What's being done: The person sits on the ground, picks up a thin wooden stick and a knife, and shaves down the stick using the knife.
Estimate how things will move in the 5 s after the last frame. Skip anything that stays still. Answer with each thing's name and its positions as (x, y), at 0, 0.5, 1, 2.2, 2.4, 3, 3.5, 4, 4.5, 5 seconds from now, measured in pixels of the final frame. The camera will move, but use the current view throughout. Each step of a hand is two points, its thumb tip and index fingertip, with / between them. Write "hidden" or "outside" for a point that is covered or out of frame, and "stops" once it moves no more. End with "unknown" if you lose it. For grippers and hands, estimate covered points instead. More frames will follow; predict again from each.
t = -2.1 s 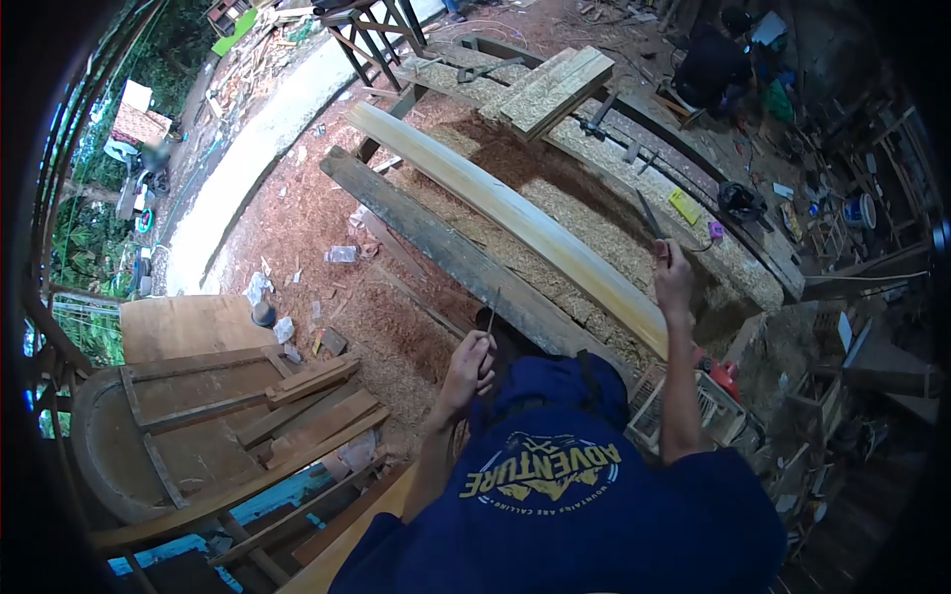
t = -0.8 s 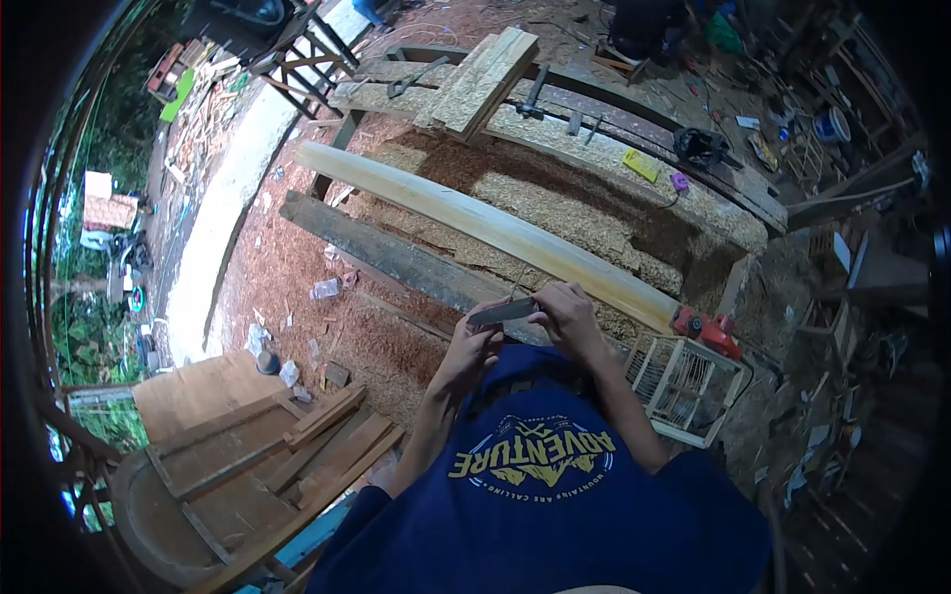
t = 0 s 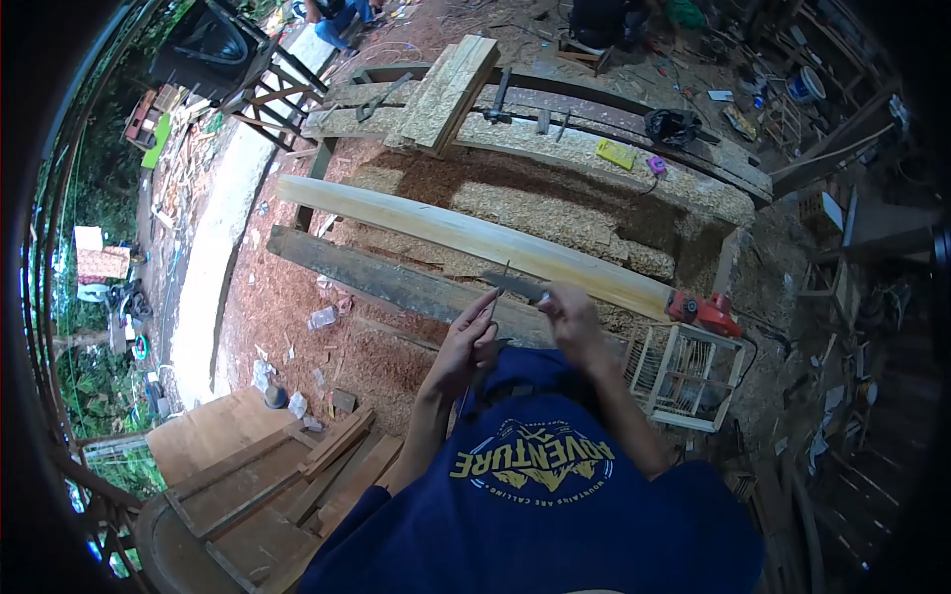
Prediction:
steel knife with dark handle: (526, 288) (587, 256) (509, 309) (419, 372) (393, 400) (404, 363) (375, 470) (679, 485) (681, 545) (731, 553)
thin wooden stick: (499, 290) (528, 330) (522, 280) (409, 361) (393, 385) (352, 435) (382, 454) (508, 512) (691, 534) (717, 554)
left hand: (488, 312)/(499, 291) (510, 336)/(527, 321) (504, 310)/(514, 286) (407, 389)/(416, 378) (399, 414)/(406, 408) (351, 447)/(358, 433) (371, 476)/(378, 456) (490, 522)/(507, 506) (671, 550)/(684, 528) (703, 564)/(709, 552)
right hand: (540, 303)/(544, 292) (598, 276)/(602, 275) (526, 317)/(538, 304) (432, 374)/(437, 356) (403, 404)/(404, 386) (409, 376)/(419, 370) (376, 483)/(393, 469) (661, 500)/(665, 489) (679, 556)/(682, 546) (730, 564)/(732, 556)

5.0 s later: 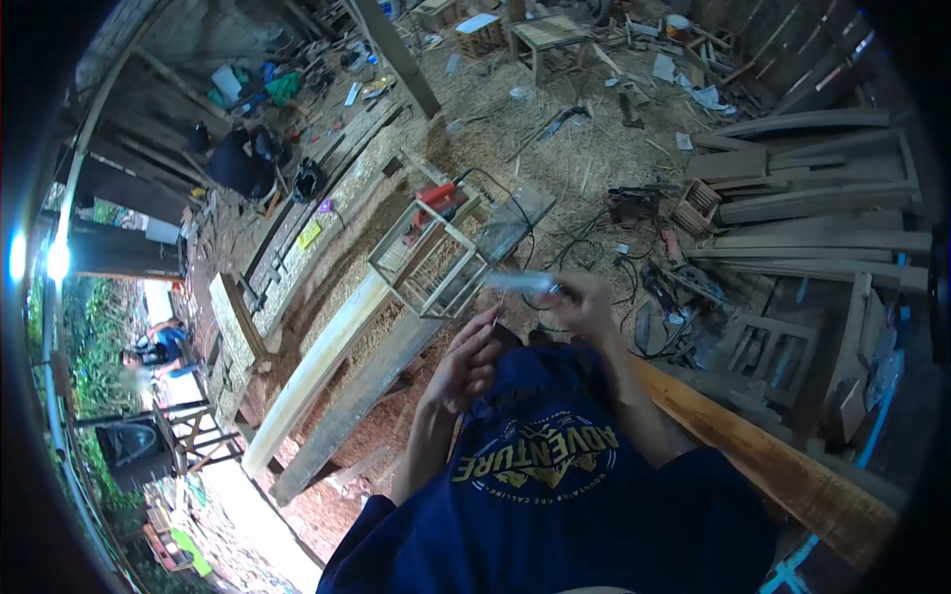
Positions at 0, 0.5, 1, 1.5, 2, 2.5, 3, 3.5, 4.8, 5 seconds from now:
steel knife with dark handle: (533, 282) (554, 252) (558, 144) (521, 109) (617, 76) (652, 35) (690, 29) outside outside outside
thin wooden stick: (498, 309) (535, 233) (522, 147) (514, 110) (578, 85) (647, 42) (632, 24) outside outside outside
left hand: (484, 334)/(495, 317) (527, 249)/(534, 234) (516, 160)/(527, 155) (518, 118)/(528, 117) (567, 88)/(575, 91) (647, 36)/(646, 36) (631, 21)/(631, 26) outside outside outside
right hand: (548, 287)/(556, 278) (560, 263)/(569, 255) (559, 152)/(574, 152) (524, 111)/(540, 117) (622, 81)/(630, 87) (663, 39)/(667, 39) (687, 32)/(691, 42) outside outside outside

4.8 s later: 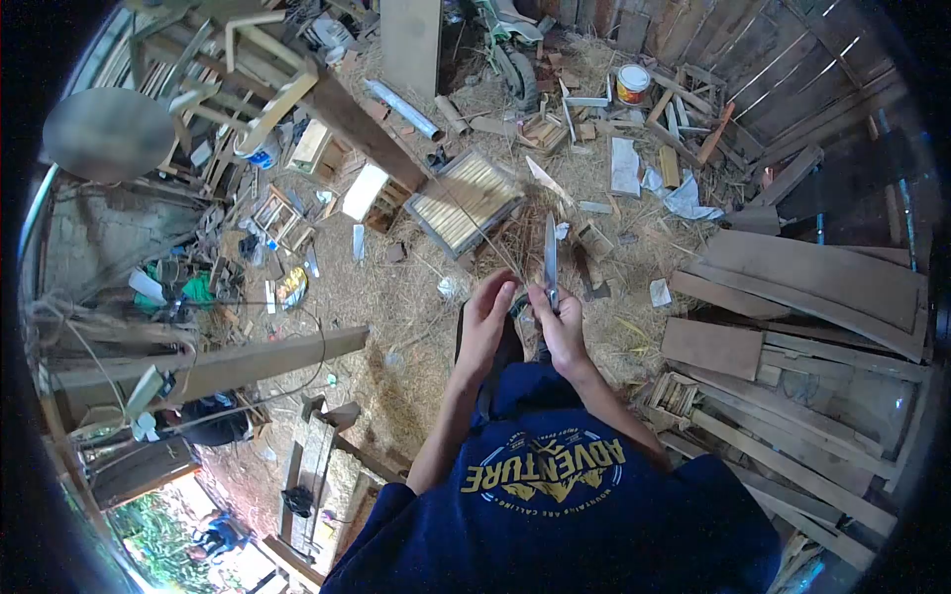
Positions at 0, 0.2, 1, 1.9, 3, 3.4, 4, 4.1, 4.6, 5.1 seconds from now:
steel knife with dark handle: (551, 267) (564, 215) (515, 66) (719, 194) (690, 232) (615, 234) (545, 307) (537, 303) (414, 411) (389, 425)
thin wooden stick: (484, 241) (505, 151) (501, 69) (763, 198) (723, 255) (622, 244) (556, 275) (554, 295) (403, 427) (385, 419)
left hand: (508, 286)/(509, 273) (532, 226)/(538, 222) (514, 70)/(520, 69) (711, 184)/(709, 191) (682, 204)/(672, 210) (606, 190)/(596, 196) (569, 246)/(559, 255) (552, 270)/(544, 277) (409, 385)/(414, 386) (396, 393)/(399, 387)
right hand: (533, 289)/(528, 301) (544, 235)/(536, 241) (516, 70)/(529, 81) (718, 208)/(729, 217) (677, 246)/(679, 265) (600, 252)/(597, 271) (529, 297)/(525, 312) (516, 296)/(517, 313) (408, 401)/(410, 399) (385, 415)/(384, 414)

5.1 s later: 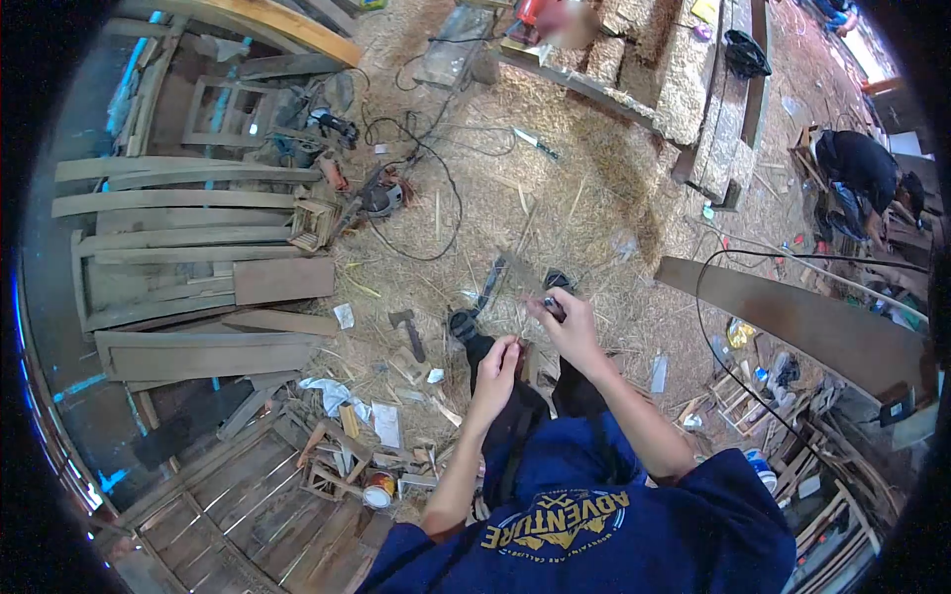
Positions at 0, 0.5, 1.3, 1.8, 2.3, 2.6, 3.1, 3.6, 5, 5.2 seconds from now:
steel knife with dark handle: (535, 287) (516, 255) (477, 261) (484, 282) (479, 300) (482, 309) (491, 299) (487, 288) (484, 316) (488, 311)
thin wooden stick: (551, 282) (542, 229) (492, 252) (488, 246) (481, 257) (486, 269) (479, 284) (483, 258) (503, 277) (502, 275)
left hand: (515, 345)/(519, 342) (512, 284)/(516, 281) (479, 271)/(481, 267) (491, 283)/(496, 284) (482, 297)/(486, 297) (481, 306)/(487, 307) (489, 320)/(493, 322) (483, 306)/(490, 305) (487, 316)/(489, 309) (486, 314)/(490, 309)
right hand: (536, 309)/(543, 305) (520, 272)/(524, 265) (489, 271)/(487, 260) (496, 286)/(500, 277) (492, 301)/(491, 292) (494, 311)/(493, 301) (508, 296)/(509, 288) (500, 292)/(503, 283) (491, 322)/(489, 306) (495, 315)/(494, 299)

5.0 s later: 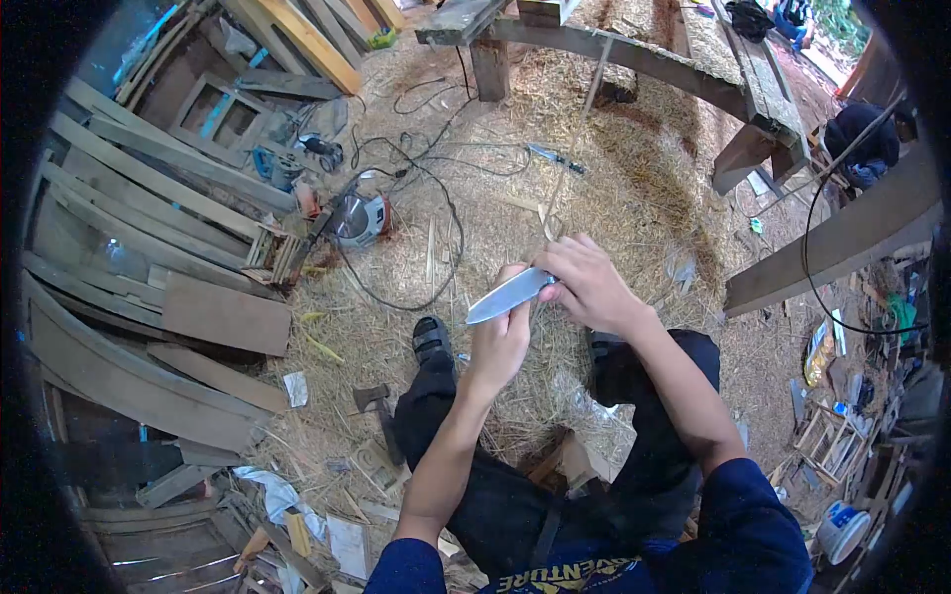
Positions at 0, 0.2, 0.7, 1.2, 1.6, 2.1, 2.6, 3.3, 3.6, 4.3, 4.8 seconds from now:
steel knife with dark handle: (523, 287) (531, 275) (543, 290) (561, 278) (541, 274) (626, 177) (575, 244) (529, 289) (545, 300) (529, 282) (521, 326)
thin wooden stick: (565, 175) (561, 170) (577, 181) (587, 182) (566, 202) (525, 253) (574, 229) (550, 224) (554, 235) (527, 234) (540, 253)
left hand: (528, 286)/(532, 273) (527, 281)/(534, 274) (542, 294)/(547, 282) (553, 286)/(561, 281) (533, 302)/(542, 306) (520, 334)/(528, 341) (545, 315)/(553, 318) (541, 293)/(543, 292) (539, 311)/(540, 301) (519, 307)/(510, 276) (527, 325)/(527, 289)
right hand: (539, 297)/(533, 263) (548, 280)/(543, 248) (564, 297)/(560, 269) (579, 286)/(581, 260) (571, 278)/(572, 259) (617, 220)/(622, 203) (560, 256)/(565, 258) (548, 298)/(555, 279) (559, 312)/(576, 286) (543, 297)/(565, 278) (536, 336)/(556, 306)

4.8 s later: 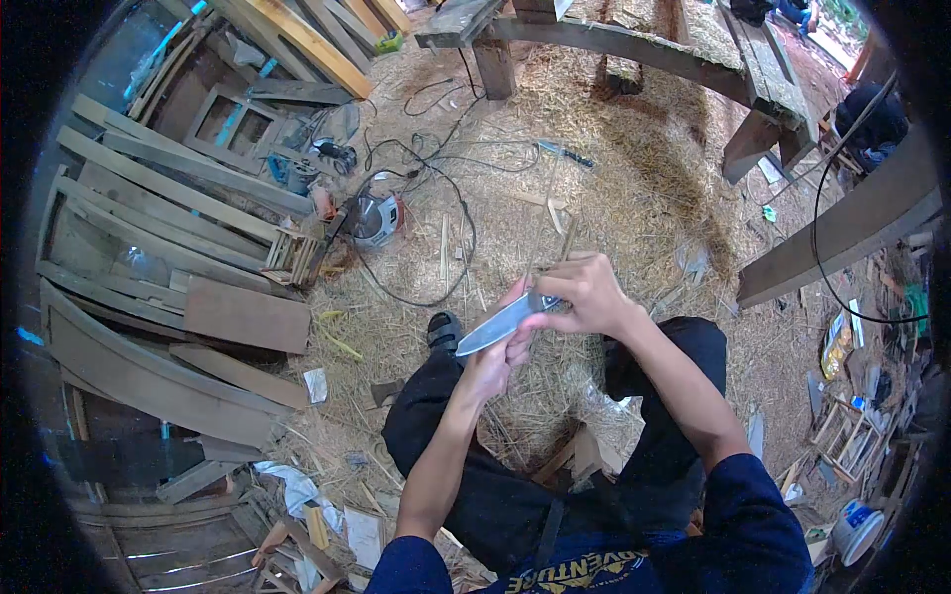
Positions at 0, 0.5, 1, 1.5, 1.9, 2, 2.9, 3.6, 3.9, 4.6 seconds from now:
steel knife with dark handle: (513, 315) (587, 230) (545, 265) (521, 294) (536, 298) (557, 270) (579, 235) (542, 262) (522, 284) (523, 293)
thin wooden stick: (532, 245) (552, 243) (546, 247) (542, 243) (558, 242) (541, 243) (544, 243) (529, 240) (534, 234) (540, 251)
left hand: (520, 315)/(522, 281) (533, 318)/(540, 288) (525, 322)/(534, 295) (527, 302)/(533, 280) (534, 308)/(539, 281) (525, 299)/(534, 275) (524, 305)/(532, 278) (511, 308)/(522, 286) (524, 293)/(535, 290) (525, 307)/(533, 284)
right hand: (527, 325)/(546, 296) (583, 253)/(603, 240) (572, 252)/(594, 240) (536, 303)/(557, 282) (550, 308)/(575, 283) (561, 289)/(591, 269) (580, 251)/(610, 236) (547, 276)/(581, 267) (530, 300)/(560, 280) (545, 281)/(568, 268)

